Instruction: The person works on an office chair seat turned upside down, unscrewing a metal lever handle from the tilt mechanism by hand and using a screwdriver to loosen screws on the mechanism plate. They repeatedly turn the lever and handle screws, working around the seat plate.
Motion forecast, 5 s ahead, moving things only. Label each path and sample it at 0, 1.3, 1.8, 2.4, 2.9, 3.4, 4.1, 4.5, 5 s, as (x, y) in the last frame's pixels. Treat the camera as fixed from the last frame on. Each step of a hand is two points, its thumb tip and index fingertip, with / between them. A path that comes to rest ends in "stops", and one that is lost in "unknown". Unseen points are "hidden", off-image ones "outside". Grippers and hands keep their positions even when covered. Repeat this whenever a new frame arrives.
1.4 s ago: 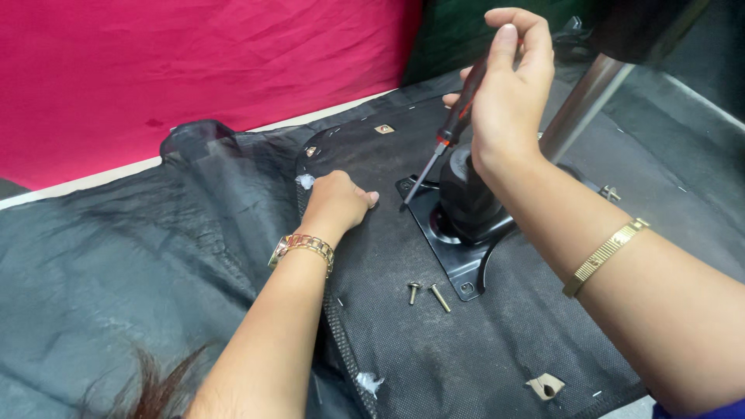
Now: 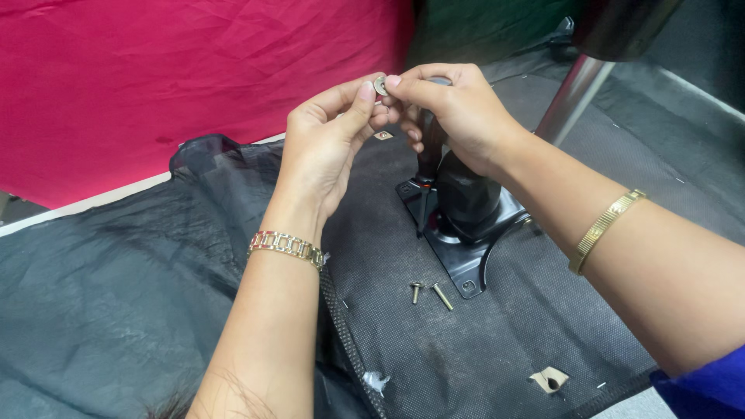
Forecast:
red and black screwdriver: (431, 157) (431, 156) (422, 158) (518, 176) (614, 195) (637, 141) (681, 136) (662, 174) (720, 189)
black flathead screwdriver: hidden hidden hidden hidden hidden hidden (688, 55) (688, 55) (654, 89)
short screw with washer: (381, 85) hidden (364, 183) (369, 218) (401, 207) (443, 192) stops
left hand: (369, 87)/(384, 76) (372, 87)/(396, 95) (381, 176)/(378, 179) (378, 230)/(372, 206) (428, 163)/(427, 161) (626, 145)/(630, 131) (636, 87)/(632, 98) (666, 111)/(651, 131) (633, 98)/(625, 94)
right hand: (393, 81)/(389, 100) (387, 101)/(377, 98) (399, 123)/(394, 76) unknown

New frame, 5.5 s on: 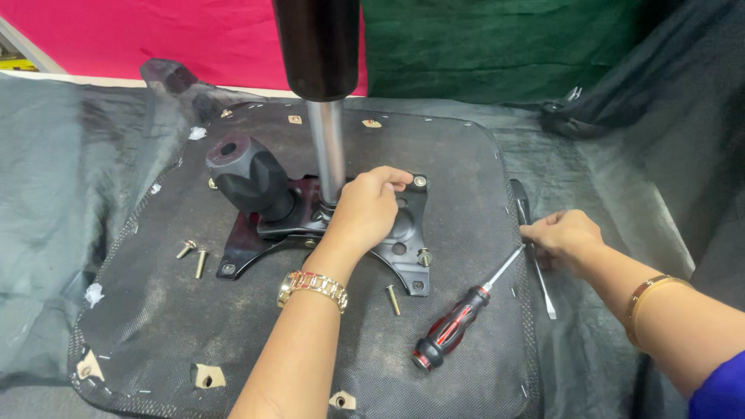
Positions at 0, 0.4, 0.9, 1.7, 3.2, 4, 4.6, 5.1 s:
black flathead screwdriver: (527, 227) (530, 154) (442, 100) (439, 105) (405, 99) (409, 105) (401, 106) (403, 107)
left hand: (389, 181)/(408, 178) (392, 196)/(397, 182) (387, 196)/(401, 152) (395, 201)/(398, 178) (413, 151)/(410, 146) (414, 155)/(410, 158) (414, 156)/(408, 166) (412, 156)/(409, 164)
right hand: (526, 231)/(535, 238) (515, 154)/(513, 158) (416, 112)/(442, 101) (400, 112)/(447, 95) (378, 99)/(413, 65) (387, 94)/(411, 55) (381, 102)/(397, 55) (380, 98)/(398, 51)

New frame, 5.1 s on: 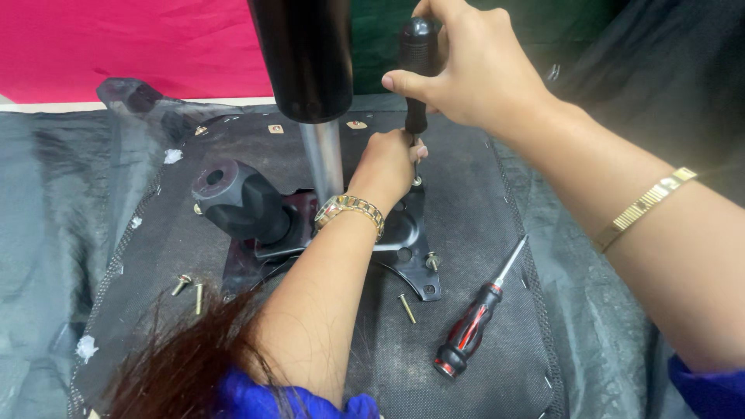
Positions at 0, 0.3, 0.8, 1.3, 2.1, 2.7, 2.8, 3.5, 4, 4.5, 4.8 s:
left hand: (423, 148)/(418, 157) (418, 150)/(418, 157) (422, 151)/(423, 162) (420, 151)/(421, 163) (420, 154)/(422, 165) (433, 139)/(420, 126) (430, 132)/(418, 116) (428, 141)/(424, 120) (429, 138)/(419, 124) (434, 134)/(424, 118) (434, 137)/(425, 126)
right hand: (392, 82)/(415, 27) (387, 82)/(410, 26) (396, 98)/(401, 38) (391, 80)/(416, 26) (400, 105)/(391, 47) (394, 63)/(405, 22) (386, 61)/(392, 30) (425, 4)/(424, 46) (410, 24)/(429, 48) (402, 53)/(420, 35) (415, 66)/(427, 41)

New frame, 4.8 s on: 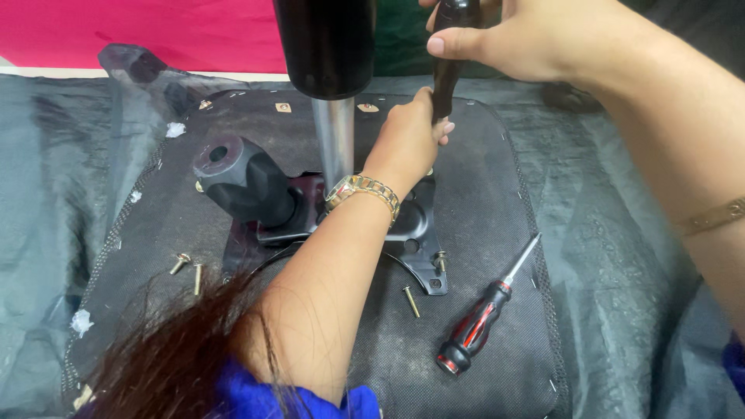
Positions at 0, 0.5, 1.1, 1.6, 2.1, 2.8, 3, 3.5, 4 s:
red and black screwdriver: (485, 313) (485, 313) (501, 325) (497, 304) (470, 216) (510, 108) (507, 98) (490, 100) (481, 92)
black flathead screwdriver: (446, 72) (468, 82) (638, 113) (555, 244) stops
screw with washer: (440, 261) (440, 261) (457, 281) (473, 300) stops
left hand: (448, 123)/(439, 111) (430, 168)/(438, 131) (535, 312)/(492, 277) (527, 291)/(495, 274) (456, 185)/(455, 217) (432, 188)/(433, 167) (433, 197)/(435, 157) (429, 177)/(450, 123) (418, 159)/(452, 106)
right hand: (434, 42)/(450, 15) (470, 52)/(461, 10) (609, 113)/(644, 88) (567, 229)/(580, 217) (499, 212)/(467, 169) (498, 99)/(540, 71) (496, 85)/(542, 58) (470, 87)/(516, 59) (460, 82)/(504, 50)

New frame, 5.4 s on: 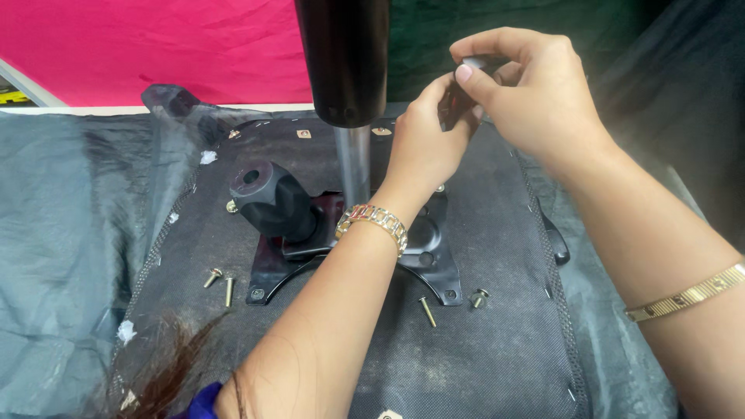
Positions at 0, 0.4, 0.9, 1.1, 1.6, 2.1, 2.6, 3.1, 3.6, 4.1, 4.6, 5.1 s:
left hand: (482, 114)/(464, 77) (487, 100)/(469, 76) (491, 104)/(474, 84) (489, 109)/(467, 91) (487, 106)/(473, 76) (485, 114)/(464, 95) (484, 110)/(473, 85) (483, 101)/(472, 80) (486, 104)/(473, 80) (488, 103)/(471, 78) stops
right hand: (462, 75)/(462, 54) (471, 72)/(469, 49) (476, 69)/(476, 48) (474, 65)/(476, 47) (469, 73)/(480, 45) (468, 76)/(475, 52) (460, 75)/(465, 47) (465, 76)/(471, 46) (474, 74)/(476, 43) (474, 68)/(476, 43) (462, 71)/(461, 43) (459, 70)/(457, 51)

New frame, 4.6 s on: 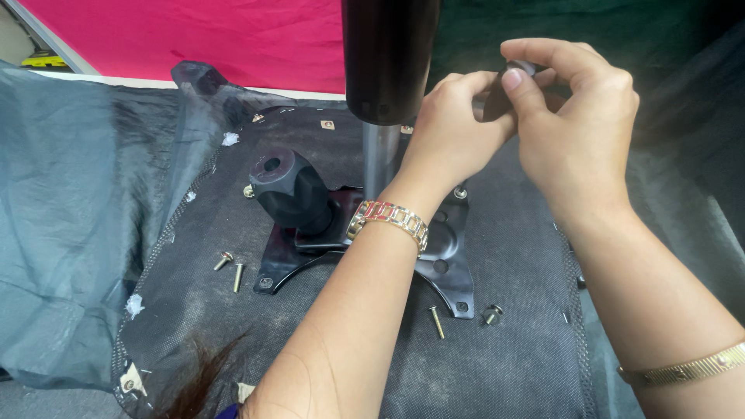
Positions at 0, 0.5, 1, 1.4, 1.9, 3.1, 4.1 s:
left hand: (525, 110)/(504, 83) (524, 111)/(506, 80) (522, 112)/(507, 75) (515, 110)/(508, 73) (518, 110)/(501, 79) (516, 107)/(497, 79) (512, 118)/(492, 93)

